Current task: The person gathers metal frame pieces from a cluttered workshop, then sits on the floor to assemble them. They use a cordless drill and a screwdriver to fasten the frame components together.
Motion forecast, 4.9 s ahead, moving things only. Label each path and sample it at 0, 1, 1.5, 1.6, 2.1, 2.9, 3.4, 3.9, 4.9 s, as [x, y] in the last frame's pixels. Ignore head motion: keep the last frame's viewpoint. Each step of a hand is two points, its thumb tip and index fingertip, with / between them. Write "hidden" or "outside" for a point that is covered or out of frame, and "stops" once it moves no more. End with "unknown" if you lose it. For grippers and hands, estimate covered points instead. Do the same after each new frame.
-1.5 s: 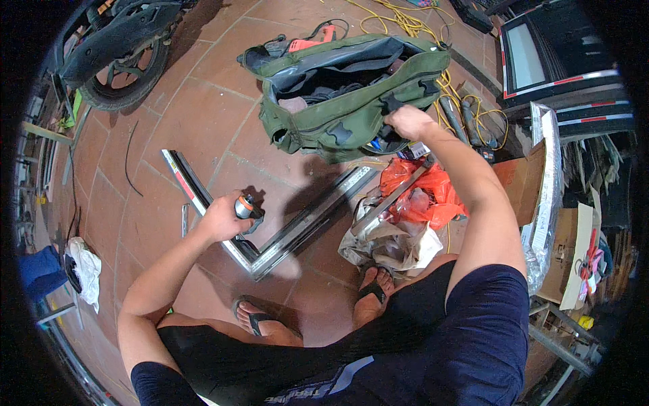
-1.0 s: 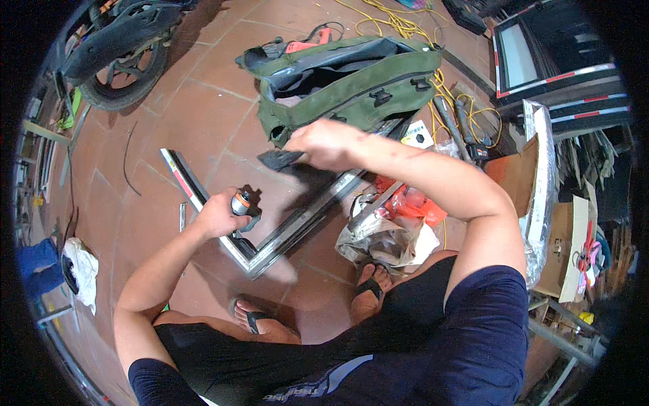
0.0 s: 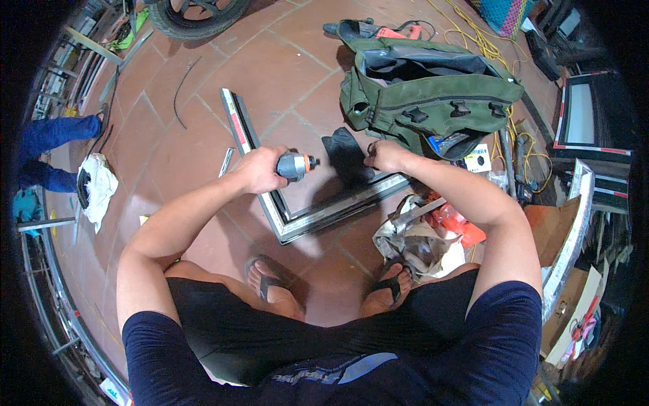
grey and orange cordless drill: [293, 166] [289, 95] stops
black zippered pouch: [345, 154] [331, 162] [312, 167] [313, 169] [307, 171] [214, 238] [216, 262] [230, 260] [239, 242]
left hand: [285, 182]/[283, 158] [311, 164]/[311, 141] [308, 166]/[303, 161] [305, 166]/[299, 161] [298, 168]/[294, 164] [211, 257]/[208, 252] [238, 266]/[223, 254] [254, 267]/[248, 266] [256, 252]/[256, 247]
right hand: [365, 163]/[376, 160] [357, 166]/[355, 160] [316, 154]/[322, 155] [308, 155]/[318, 162] [310, 152]/[310, 161] [253, 211]/[257, 210] [235, 245]/[239, 233] [237, 237]/[241, 235] [273, 233]/[269, 224]

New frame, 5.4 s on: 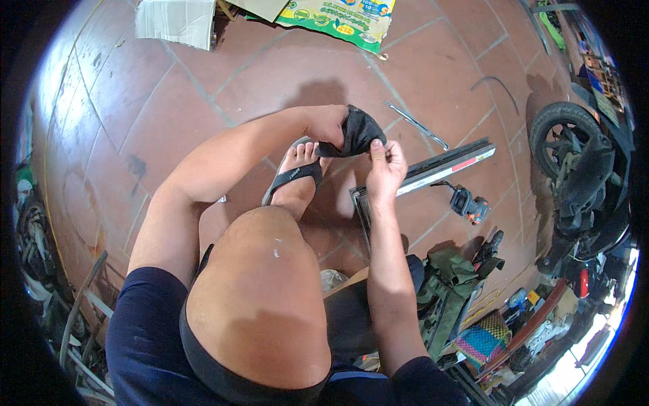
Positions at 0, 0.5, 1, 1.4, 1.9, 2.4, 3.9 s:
black zippered pouch: [358, 133] [342, 134] [350, 134] [354, 131] [371, 136] stops
shiny silver wrench: hidden [330, 92] [291, 86] [291, 73] [294, 98] [273, 103] [273, 103]
dark steel wrench: hidden [332, 94] [295, 87] [293, 78] [292, 95] [261, 81] hidden
orange-handled screwdriver: hidden hidden [300, 113] [316, 92] [290, 99] [266, 107] [266, 107]
round silver flange nut: hidden hidden hidden [313, 90] [305, 120] [292, 109] [290, 107]
left hand: [337, 146]/[344, 136] [334, 116]/[328, 108] [311, 91]/[312, 91] [308, 71]/[309, 73] [302, 108]/[296, 112] [265, 99]/[270, 95] [287, 133]/[294, 112]
right hand: [377, 142]/[374, 152] [375, 147]/[373, 159] [381, 144]/[376, 153] [379, 145]/[374, 150] [392, 166]/[391, 166] [352, 203]/[355, 195] [363, 191]/[364, 188]

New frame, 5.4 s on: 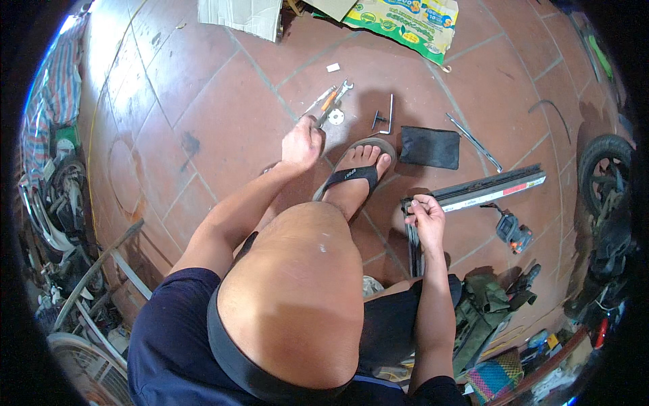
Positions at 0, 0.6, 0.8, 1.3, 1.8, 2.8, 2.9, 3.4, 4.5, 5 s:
shiny silver wrench: [339, 95] [339, 95] [339, 95] [342, 97] [313, 91] [260, 109] stops
dark steel wrench: [321, 119] [323, 99] [324, 100] [325, 99] [301, 94] [272, 111] stops
L-shaped hex key: [390, 115] [390, 115] [390, 115] [390, 115] [390, 115] [390, 115] [391, 108] [372, 100] [420, 186] [417, 185]
small black T-shaped chuck key: [379, 120] [379, 120] [379, 120] [379, 120] [379, 120] hidden hidden hidden hidden [362, 106]
left hand: [315, 130]/[311, 126] [327, 117]/[315, 115] [327, 117]/[316, 118] [324, 119]/[316, 116] [305, 113]/[295, 101] [371, 134]/[375, 127] [386, 138]/[383, 130] [371, 132]/[368, 124] [380, 131]/[379, 121] [360, 111]/[356, 105]

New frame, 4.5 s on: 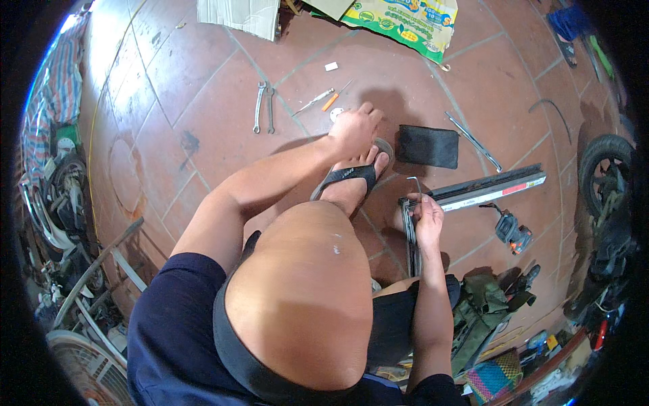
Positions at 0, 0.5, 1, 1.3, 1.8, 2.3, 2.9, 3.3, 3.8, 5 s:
L-shaped hex key: [418, 186] [415, 185] [414, 183] [414, 183] [425, 179] [464, 155] [471, 193] [435, 195] [429, 186] [444, 193]
orange-handled screwdriver: [332, 100] [332, 100] [332, 100] [331, 99] [361, 114] [411, 188] [332, 131] [312, 99] [391, 160] [403, 163]
clear tester screwdriver: [317, 98] [317, 98] [317, 98] [317, 98] [317, 98] [317, 98] [317, 98] [325, 95] [416, 180] [430, 190]
small black T-shaped chuck key: hidden [360, 105] [293, 100] [293, 96] [294, 89] stops
left hand: [378, 130]/[378, 120] [358, 110]/[355, 103] [299, 103]/[290, 92] [331, 109]/[324, 103] [350, 126]/[350, 122] [392, 194]/[389, 190] [338, 136]/[341, 130] [314, 103]/[308, 95] [388, 173]/[388, 174] [397, 160]/[403, 161]
right hand: [422, 196]/[410, 196] [416, 196]/[411, 194] [416, 196]/[411, 194] [416, 196]/[411, 194] [423, 192]/[418, 190] [438, 170]/[425, 164] [456, 204]/[451, 202] [425, 202]/[420, 203] [424, 199]/[413, 188] [421, 199]/[427, 194]

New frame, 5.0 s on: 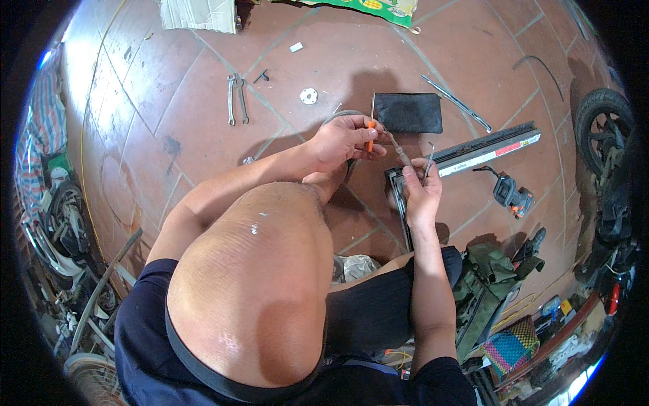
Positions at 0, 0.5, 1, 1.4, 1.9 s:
L-shaped hex key: [430, 158] [426, 160] [422, 162] [416, 160] [408, 157]
orange-handled screwdriver: [371, 128] [372, 127] [372, 129] [379, 144] [320, 100]
left hand: [373, 130]/[380, 130] [376, 127]/[381, 128] [377, 127]/[382, 129] [381, 151]/[384, 149] [321, 104]/[327, 99]
right hand: [407, 168]/[413, 162] [401, 170]/[408, 167] [399, 170]/[406, 167] [394, 167]/[402, 168] [407, 165]/[404, 164]

